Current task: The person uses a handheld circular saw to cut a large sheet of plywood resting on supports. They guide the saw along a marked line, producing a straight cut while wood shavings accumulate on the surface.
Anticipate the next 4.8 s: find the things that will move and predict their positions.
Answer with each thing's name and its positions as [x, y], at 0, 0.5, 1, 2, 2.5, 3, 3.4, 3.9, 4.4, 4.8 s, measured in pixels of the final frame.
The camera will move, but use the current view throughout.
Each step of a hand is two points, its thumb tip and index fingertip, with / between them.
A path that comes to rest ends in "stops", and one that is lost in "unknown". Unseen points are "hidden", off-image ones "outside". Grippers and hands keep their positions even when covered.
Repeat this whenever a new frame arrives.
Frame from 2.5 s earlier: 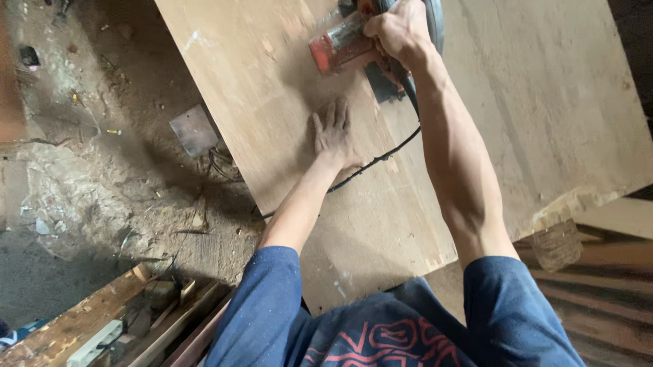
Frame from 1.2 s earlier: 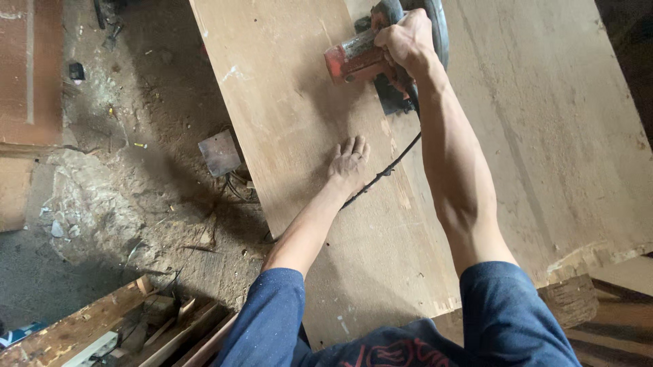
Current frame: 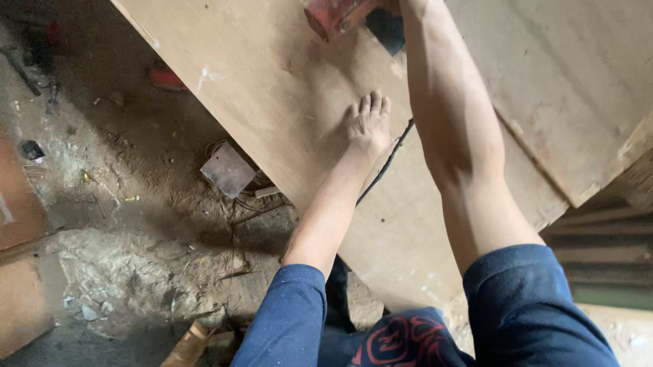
red circular saw: hidden hidden [346, 11] [346, 11] [346, 11] outside outside outside outside outside
black power cord: [388, 163] [388, 163] [388, 163] [238, 161] [222, 35] [293, 77] stops
left hand: [394, 138]/[386, 92] [395, 145]/[389, 96] [372, 149]/[374, 110] [194, 181]/[219, 181] [176, 19]/[176, 23] [292, 39]/outside [309, 68]/[310, 9] [303, 69]/[303, 11] [298, 72]/[299, 15] [295, 72]/[296, 15]

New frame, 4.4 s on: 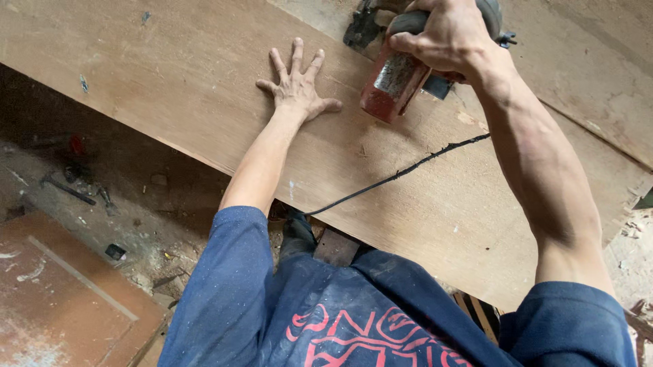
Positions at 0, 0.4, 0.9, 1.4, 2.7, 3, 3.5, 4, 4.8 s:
red circular saw: [416, 49] [404, 49] [389, 44] [374, 26] [340, 19] [325, 12] [315, 10] outside outside
right hand: [397, 43]/[405, 20] [376, 37]/[395, 14] [359, 26]/[380, 5] [346, 19]/outside [312, 0]/outside outside outside outside outside

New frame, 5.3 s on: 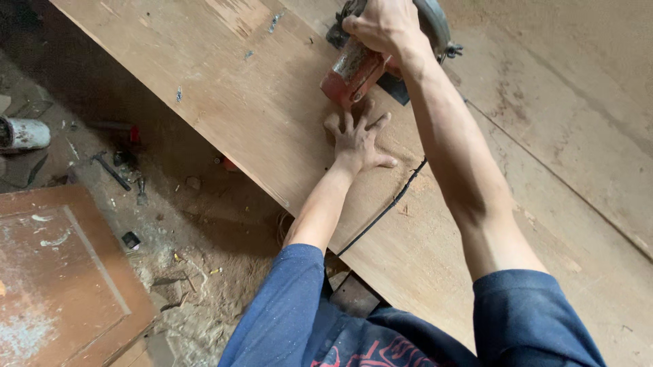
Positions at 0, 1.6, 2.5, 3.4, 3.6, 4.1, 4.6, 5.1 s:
red circular saw: [375, 46] [402, 50] [403, 51] [404, 65] [402, 68] [394, 63] [380, 55] [370, 44]
left hand: [397, 168]/[388, 114] [363, 135]/[357, 73] [360, 136]/[352, 77] [324, 104]/[302, 33] [324, 105]/[303, 36] stops
right hand: [345, 19]/[366, 0] [388, 23]/[412, 18] [393, 27]/[418, 27] [390, 65]/[416, 44] [392, 66]/[415, 48] [379, 64]/[404, 46] [359, 57]/[391, 31] [346, 44]/[380, 18]

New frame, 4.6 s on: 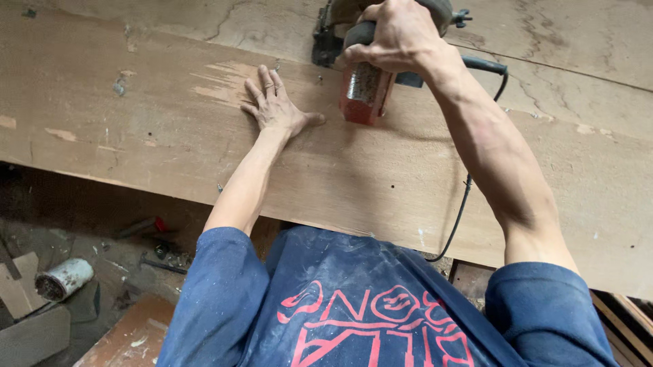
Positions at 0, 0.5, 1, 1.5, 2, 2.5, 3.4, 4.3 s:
red circular saw: [375, 49] [361, 44] [355, 44] [350, 61] [350, 61] [350, 61] [345, 29] [318, 37]
black power cord: [465, 194] [465, 194] [465, 194] [465, 194] [465, 194] [406, 147] [340, 144] [340, 144]
left hand: [325, 121]/[268, 67] [327, 119]/[269, 64] [327, 117]/[268, 63] [331, 135]/[304, 103] [388, 185]/[392, 156] [328, 140]/[330, 134] [281, 108]/[231, 50] [283, 117]/[233, 58]
right hand: [349, 58]/[366, 13] [331, 53]/[350, 7] [317, 40]/[338, 8] unknown

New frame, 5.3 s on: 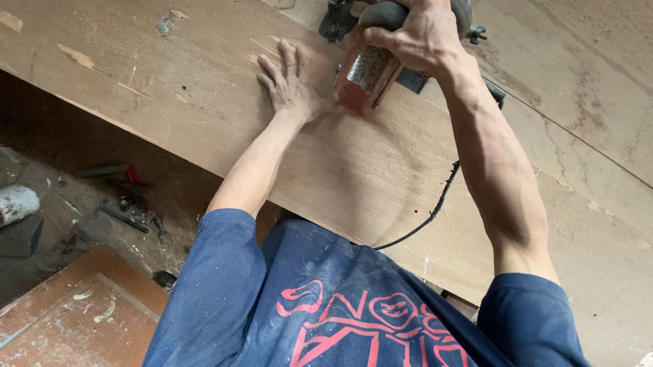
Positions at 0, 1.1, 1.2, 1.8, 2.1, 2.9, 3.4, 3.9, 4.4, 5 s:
red circular saw: [386, 43] [358, 14] [358, 11] [354, 7] outside outside outside outside outside outside
left hand: [342, 105]/[297, 37] [343, 103]/[298, 33] [336, 98]/[294, 27] [295, 77]/[244, 5] [293, 77]/[246, 9] [294, 80]/[248, 17] [295, 77]/[251, 28] [298, 71]/[258, 19] [243, 34]/outside [249, 43]/outside
right hand: [360, 35]/outside [330, 1]/outside outside [335, 8]/outside outside outside outside outside outside outside

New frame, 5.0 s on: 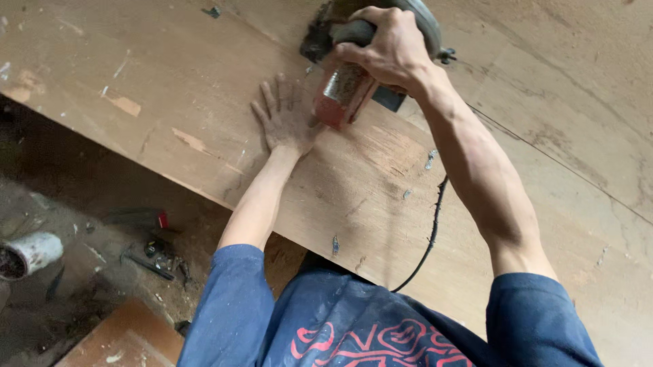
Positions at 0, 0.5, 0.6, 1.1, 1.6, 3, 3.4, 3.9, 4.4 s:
red circular saw: [362, 56] [344, 43] [338, 41] [330, 29] [322, 24] hidden outside outside [310, 9]
left hand: [329, 123]/[294, 79] [325, 121]/[292, 75] [328, 120]/[290, 79] [333, 116]/[295, 74] [339, 117]/[299, 76] [339, 113]/[301, 70] [339, 111]/[303, 68] [347, 114]/[312, 72] [240, 42]/outside
right hand: [340, 53]/[351, 21] [317, 39]/[329, 5] [313, 35]/[324, 2] [305, 21]/outside [291, 10]/outside unknown

